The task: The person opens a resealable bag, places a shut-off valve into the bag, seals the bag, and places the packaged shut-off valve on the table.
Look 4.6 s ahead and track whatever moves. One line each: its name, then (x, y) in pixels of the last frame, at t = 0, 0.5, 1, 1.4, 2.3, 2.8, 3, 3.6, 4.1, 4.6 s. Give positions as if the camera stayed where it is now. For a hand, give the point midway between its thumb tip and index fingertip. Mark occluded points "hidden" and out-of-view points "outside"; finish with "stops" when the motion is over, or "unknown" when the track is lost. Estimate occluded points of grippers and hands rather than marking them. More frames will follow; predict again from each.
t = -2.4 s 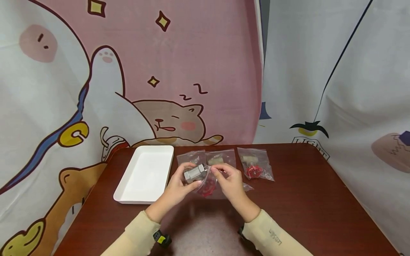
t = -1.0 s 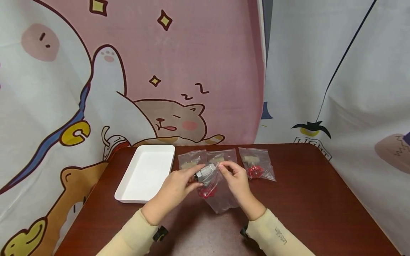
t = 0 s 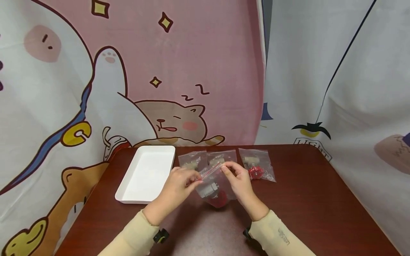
left hand: (206, 181) (206, 182) (206, 181) (205, 180) (215, 174) (215, 174) (216, 174) (210, 177) (211, 176) (207, 178)
right hand: (226, 167) (225, 170) (224, 170) stops

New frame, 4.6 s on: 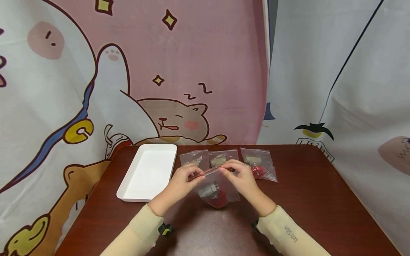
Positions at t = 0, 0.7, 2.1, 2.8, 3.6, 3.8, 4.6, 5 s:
left hand: (209, 178) (208, 178) (203, 181) (201, 182) (199, 182) (198, 182) (199, 182) (172, 169)
right hand: (224, 170) (225, 170) (228, 168) (230, 168) (229, 168) (229, 167) (227, 182) (230, 182)

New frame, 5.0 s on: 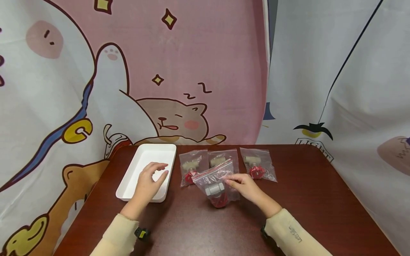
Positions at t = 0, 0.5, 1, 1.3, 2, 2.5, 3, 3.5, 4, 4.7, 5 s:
silver shut-off valve with red handwheel: (217, 195) (217, 195) (218, 196) (218, 195) (219, 192) (228, 185) (249, 173) (275, 167) (291, 171) stops
clear resealable plastic bag: (217, 185) (217, 185) (218, 185) (219, 185) (221, 182) (232, 177) (256, 167) (284, 163) (300, 165) (298, 167) (296, 164)
left hand: (172, 169) (130, 170) (124, 180) stops
right hand: (229, 181) (230, 182) (230, 182) (231, 182) (233, 176) (244, 170) (269, 160) (299, 156) (314, 159) (312, 162) (309, 160)

